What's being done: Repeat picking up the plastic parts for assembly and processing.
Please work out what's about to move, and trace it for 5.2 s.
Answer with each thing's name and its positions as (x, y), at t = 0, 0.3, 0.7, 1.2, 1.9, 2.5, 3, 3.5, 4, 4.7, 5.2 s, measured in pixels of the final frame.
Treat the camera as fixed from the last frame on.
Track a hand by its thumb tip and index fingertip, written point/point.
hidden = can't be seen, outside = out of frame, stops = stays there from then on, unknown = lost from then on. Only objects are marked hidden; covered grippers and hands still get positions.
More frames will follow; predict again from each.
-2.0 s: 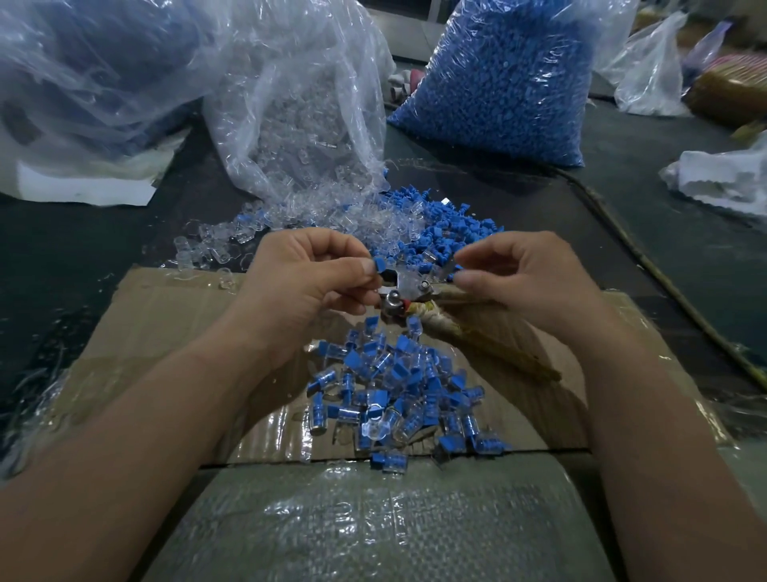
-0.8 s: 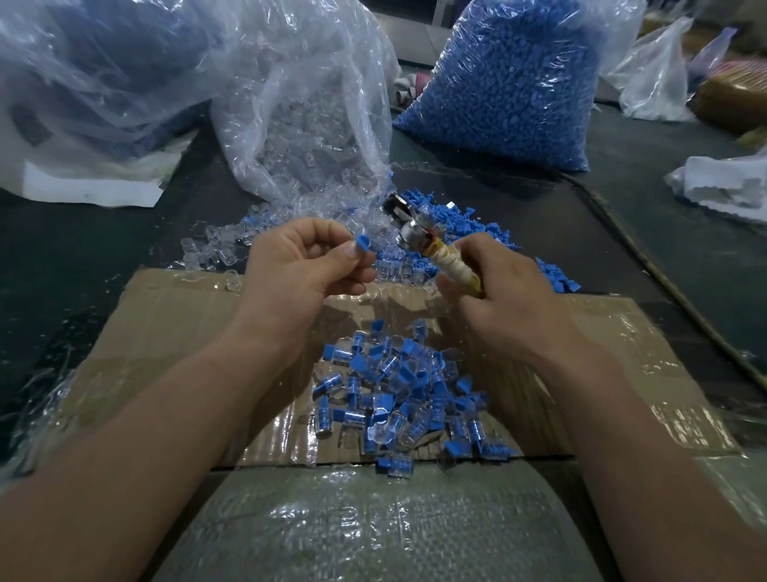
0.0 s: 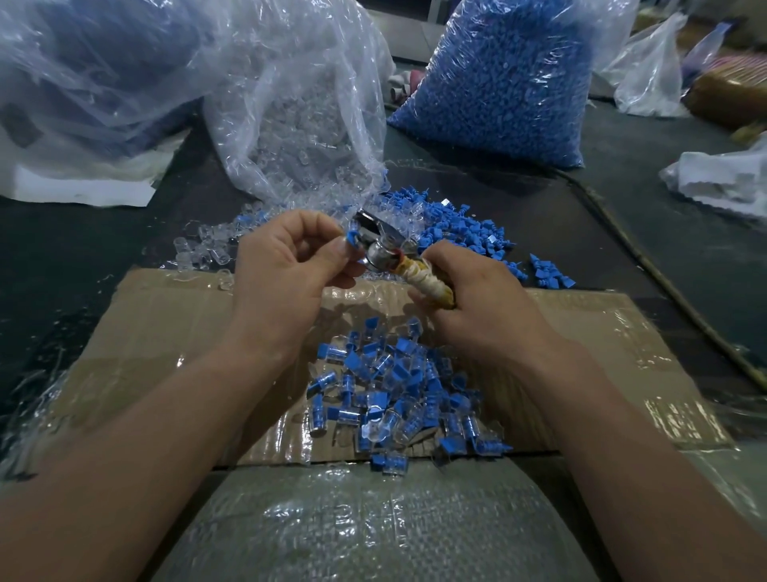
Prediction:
pliers with taped handle: (413, 264) (410, 265) (418, 268) (434, 290) (433, 309) (410, 312) stops
assembled blue and clear plastic piece: (352, 238) (349, 238) (341, 228) (419, 328) hidden hidden hidden hidden hidden hidden hidden
clear plastic shell: hidden hidden hidden hidden hidden hidden hidden (362, 281) (364, 245) (387, 270) (376, 259)
left hand: (350, 246)/(354, 239) (348, 244)/(351, 242) (337, 237)/(339, 231) (415, 329)/(413, 319) (316, 255)/(329, 223) (351, 269)/(361, 235) (347, 277)/(352, 263) (361, 282)/(368, 266) (364, 253)/(363, 235) (380, 276)/(374, 265) (368, 264)/(368, 256)
right hand: (404, 293)/(413, 278) (405, 294)/(415, 282) (423, 296)/(418, 260) (426, 323)/(430, 279) (427, 347)/(428, 283) (424, 308)/(430, 289) (424, 306)/(431, 288) (425, 306)/(430, 287) (422, 277)/(425, 246) (384, 279)/(380, 254) (492, 241)/(488, 240)

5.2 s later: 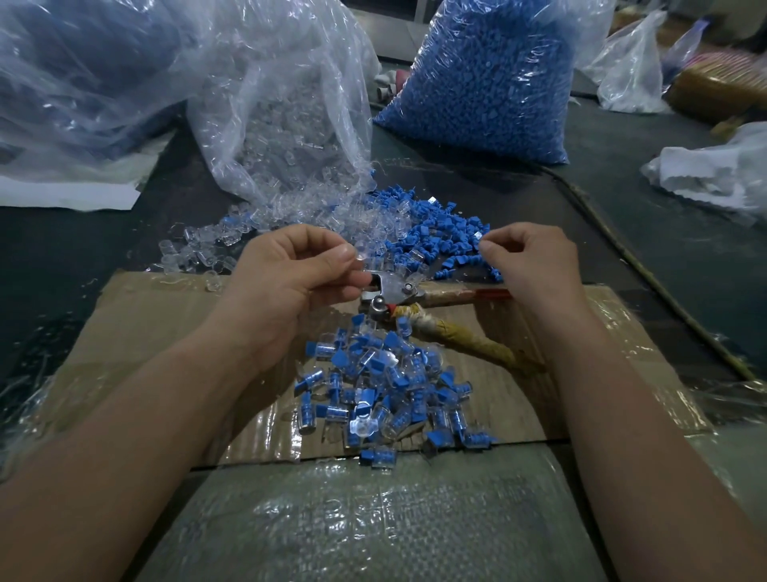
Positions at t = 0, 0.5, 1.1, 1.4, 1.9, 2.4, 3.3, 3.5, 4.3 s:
clear plastic shell: (361, 257) (358, 255) (359, 261) (364, 263) (367, 263) (368, 269) stops
blue plastic insert: hidden (440, 272) (419, 245) (373, 261) (374, 259) (374, 268) stops
left hand: (353, 261)/(353, 254) (351, 254)/(348, 252) (356, 263)/(352, 255) (363, 263)/(358, 256) (372, 268)/(368, 260) (367, 274)/(363, 268) (359, 277)/(366, 273) (361, 278)/(369, 274) (372, 288)/(380, 280)
right hand: (477, 237)/(473, 236) (443, 265)/(440, 258) (413, 244)/(418, 234) (373, 263)/(377, 263) (357, 270)/(374, 249) (362, 282)/(361, 229) (370, 286)/(374, 230) (372, 284)/(375, 232) (377, 277)/(372, 243)

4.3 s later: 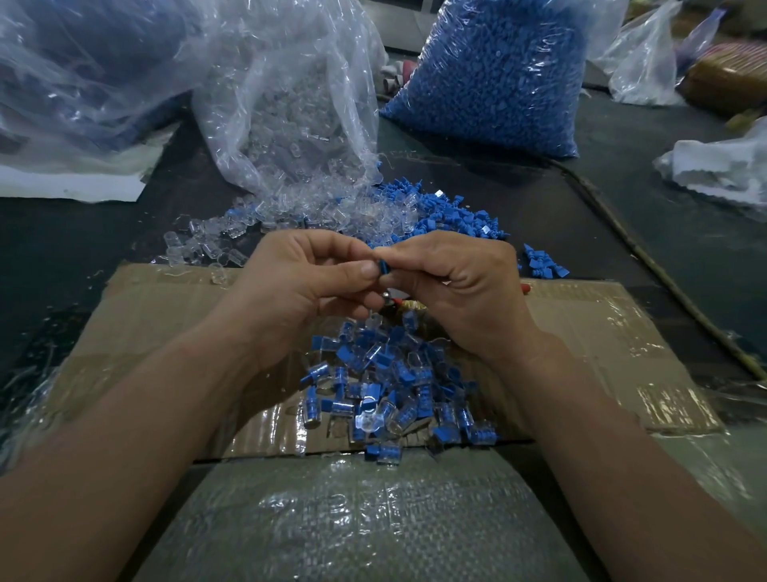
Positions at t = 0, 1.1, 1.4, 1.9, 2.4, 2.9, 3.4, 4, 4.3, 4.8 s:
pliers with taped handle: (405, 304) (431, 295) (428, 272) (414, 247) (406, 253) (403, 255) (400, 254) (427, 288) (420, 295) (416, 296)
clear plastic shell: (379, 268) (366, 258) (359, 251) (350, 233) (348, 229) (345, 231) (342, 230) (400, 295) hidden hidden
blue plastic insert: (383, 266) (363, 252) (358, 246) (347, 228) (344, 225) (340, 227) (338, 227) (400, 301) hidden hidden
left hand: (379, 282)/(387, 275) (357, 264)/(357, 256) (349, 253)/(350, 246) (344, 236)/(345, 229) (346, 231)/(344, 225) (343, 233)/(343, 230) (335, 233)/(338, 229) (397, 290)/(399, 290) (394, 280)/(398, 292) (306, 267)/(314, 240)
right hand: (383, 272)/(379, 236) (445, 321)/(431, 288) (454, 293)/(446, 279) (408, 277)/(421, 255) (397, 285)/(409, 267) (399, 286)/(407, 272) (398, 284)/(403, 269) (407, 322)/(413, 271) (408, 335)/(408, 263) (407, 312)/(412, 266)

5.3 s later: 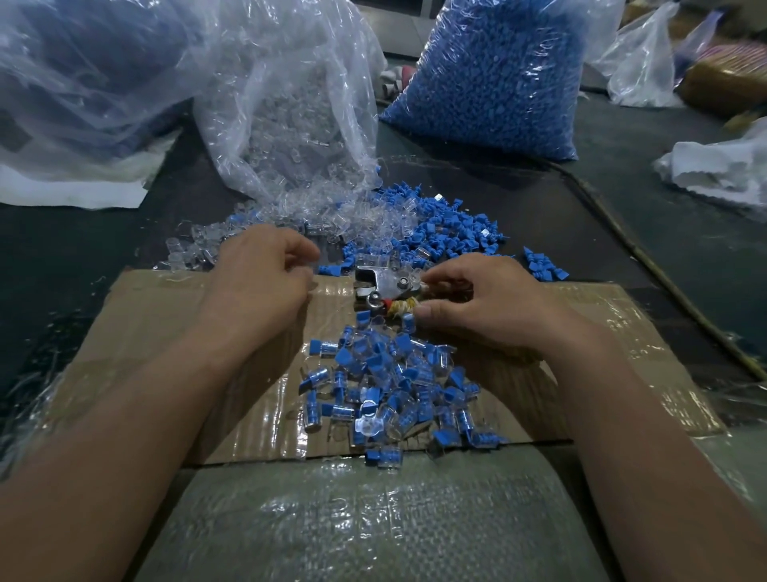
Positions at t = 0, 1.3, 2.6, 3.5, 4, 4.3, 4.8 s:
clear plastic shell: hidden (371, 261) (376, 269) (379, 280) (382, 286) (384, 278) (385, 280)
blue plastic insert: hidden (449, 264) (386, 268) (385, 281) (388, 287) (390, 280) (392, 281)
left hand: (311, 262)/(320, 245) (367, 288)/(379, 262) (385, 297)/(382, 267) (374, 291)/(377, 278) (377, 294)/(379, 281) (374, 289)/(379, 278) (375, 292)/(385, 283)
right hand: (405, 306)/(410, 274) (447, 260)/(444, 246) (372, 280)/(379, 251) (378, 291)/(372, 255) (374, 299)/(374, 272) (381, 290)/(385, 267) (382, 292)/(384, 268)

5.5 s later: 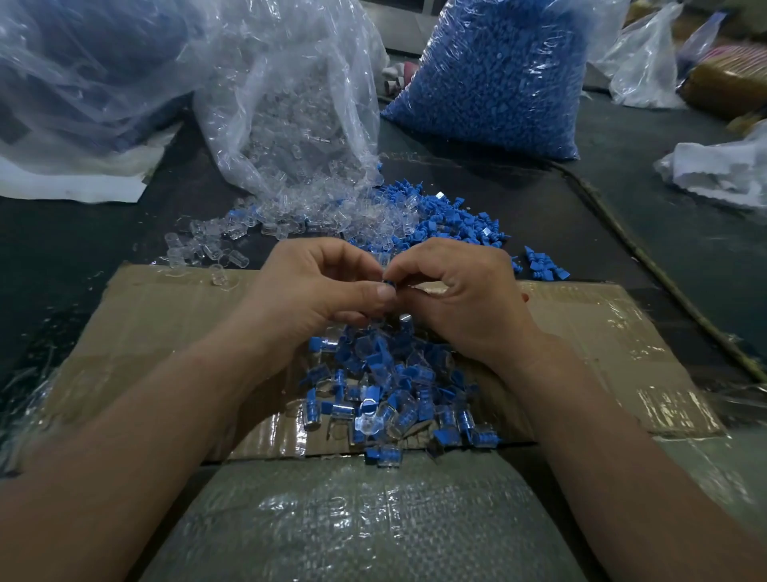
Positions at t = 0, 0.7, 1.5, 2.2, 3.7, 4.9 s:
pliers with taped handle: (395, 304) (395, 304) (427, 303) (437, 241) (404, 260) (429, 298)
clear plastic shell: (389, 283) (375, 275) (369, 265) (350, 242) (343, 238) hidden
blue plastic insert: (385, 275) (376, 271) (368, 259) (348, 238) (338, 234) hidden
left hand: (395, 301)/(387, 281) (372, 277)/(375, 275) (361, 269)/(362, 261) (345, 245)/(345, 238) (337, 238)/(339, 233) (382, 264)/(382, 268)
right hand: (384, 295)/(381, 276) (400, 275)/(406, 257) (444, 333)/(429, 283) (437, 271)/(445, 253) (403, 292)/(412, 279) (425, 338)/(427, 274)

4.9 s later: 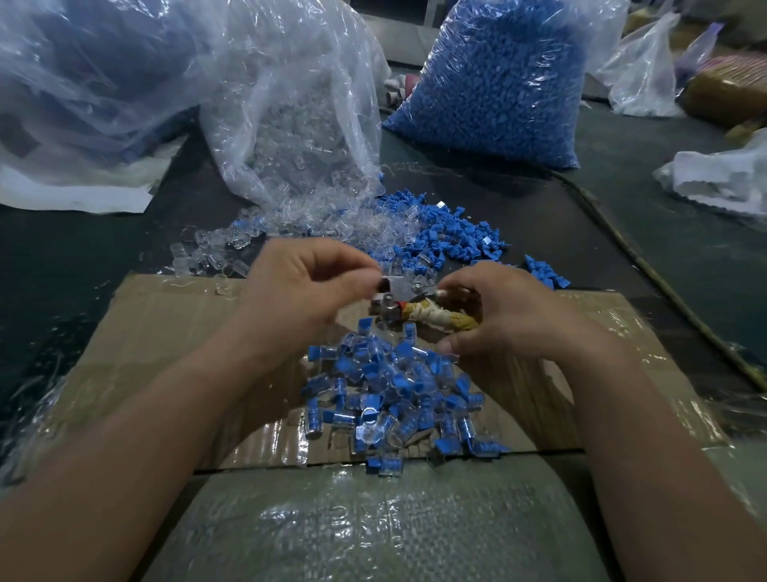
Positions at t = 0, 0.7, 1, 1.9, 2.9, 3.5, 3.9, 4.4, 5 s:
clear plastic shell: hidden hidden hidden (308, 281) (347, 278) (333, 258) (348, 264) (367, 283) (365, 289)
blue plastic insert: hidden hidden hidden hidden (439, 265) (436, 261) (413, 255) (371, 277) (371, 284)
left hand: (382, 274)/(382, 277) (311, 259)/(300, 216) (317, 266)/(330, 245) (293, 262)/(312, 241) (346, 277)/(349, 254) (324, 270)/(339, 232) (339, 277)/(339, 266) (370, 289)/(369, 281) (368, 297)/(360, 282)
right hand: (426, 346)/(427, 282) (418, 299)/(434, 301) (420, 299)/(435, 300) (423, 294)/(440, 301) (437, 264)/(436, 257) (433, 257)/(443, 257) (412, 259)/(401, 245) (368, 277)/(366, 268) (359, 303)/(357, 263)

